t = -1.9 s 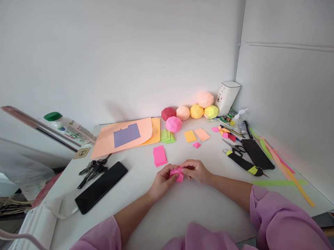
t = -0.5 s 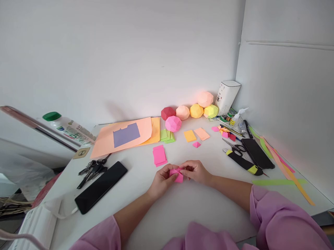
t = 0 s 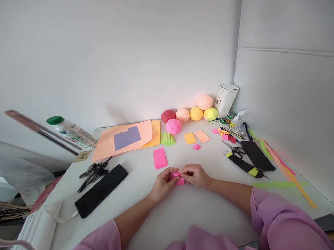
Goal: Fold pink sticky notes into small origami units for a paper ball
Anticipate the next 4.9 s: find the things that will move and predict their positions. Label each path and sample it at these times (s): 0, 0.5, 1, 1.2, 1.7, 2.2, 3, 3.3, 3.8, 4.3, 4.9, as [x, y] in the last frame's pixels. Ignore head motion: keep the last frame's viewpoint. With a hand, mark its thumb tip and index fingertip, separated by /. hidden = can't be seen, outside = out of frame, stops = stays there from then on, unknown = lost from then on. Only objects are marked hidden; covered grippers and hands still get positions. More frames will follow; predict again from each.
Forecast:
left hand: [179, 177]/[178, 172] [179, 176]/[179, 172] [179, 177]/[180, 175] [179, 177]/[179, 176] [179, 177]/[179, 175] [179, 176]/[181, 177] [179, 177]/[183, 174] [179, 177]/[183, 175] [178, 175]/[179, 178] [179, 176]/[178, 180] [180, 177]/[172, 187]
right hand: [181, 175]/[178, 176] [181, 174]/[178, 175] [182, 174]/[180, 176] [182, 174]/[181, 177] [182, 174]/[181, 177] [181, 177]/[179, 176] [181, 176]/[181, 177] [181, 175]/[182, 178] [181, 176]/[182, 179] [181, 178]/[184, 181] [181, 177]/[185, 179]

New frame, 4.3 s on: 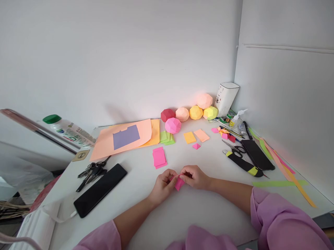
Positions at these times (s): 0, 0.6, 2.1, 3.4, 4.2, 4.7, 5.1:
folded pink sticky note: [179, 182] [180, 182] [179, 176] [178, 176] stops
left hand: [178, 176]/[177, 180] [179, 176]/[172, 187] [176, 173]/[171, 180] [177, 175]/[177, 172] [177, 176]/[178, 173] [178, 175]/[178, 172] [177, 175]/[176, 170]
right hand: [180, 177]/[183, 180] [181, 177]/[184, 179] [182, 171]/[184, 174] [181, 173]/[177, 171] stops

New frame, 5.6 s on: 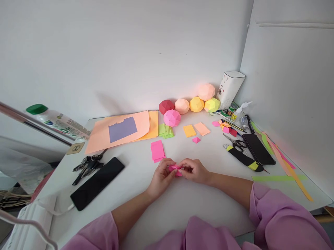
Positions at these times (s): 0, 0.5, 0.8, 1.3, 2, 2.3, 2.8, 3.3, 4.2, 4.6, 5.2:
left hand: [177, 169]/[176, 165] [178, 170]/[178, 172] [176, 170]/[178, 172] [176, 172]/[180, 170] [175, 172]/[180, 170] [175, 172]/[180, 170] [176, 170]/[181, 172] stops

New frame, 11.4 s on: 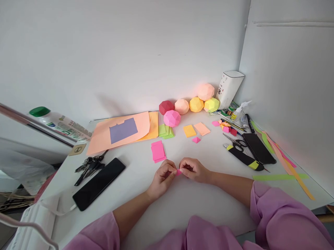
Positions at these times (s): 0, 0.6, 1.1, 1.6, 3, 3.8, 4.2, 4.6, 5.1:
folded pink sticky note: [178, 172] [177, 166] [177, 168] stops
left hand: [176, 171]/[176, 175] [175, 167]/[173, 166] [174, 169]/[176, 161] [176, 167]/[176, 162] [177, 169]/[178, 166] [177, 172]/[181, 161] [178, 169]/[181, 168] [178, 169]/[181, 173] [179, 171]/[181, 173]
right hand: [181, 170]/[183, 172] [181, 167]/[180, 166] [183, 167]/[178, 168] [181, 170]/[180, 169] [181, 173]/[176, 175] [179, 171]/[180, 171] [181, 168]/[182, 168] stops

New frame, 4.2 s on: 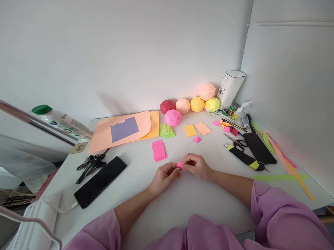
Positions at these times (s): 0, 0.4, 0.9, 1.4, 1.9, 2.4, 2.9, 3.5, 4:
left hand: [179, 168]/[182, 167] [179, 168]/[182, 172] [180, 170]/[182, 172] [180, 169]/[179, 174] [180, 168]/[180, 174] [180, 168]/[179, 175] [181, 171]/[179, 176] [179, 169]/[174, 176] [176, 165]/[178, 173]
right hand: [181, 167]/[183, 167] [181, 165]/[182, 167] [181, 166]/[182, 168] [181, 166]/[183, 170] [182, 166]/[184, 171] [182, 172]/[183, 173] [184, 173]/[185, 173] [184, 171]/[187, 171] [182, 168]/[184, 168]

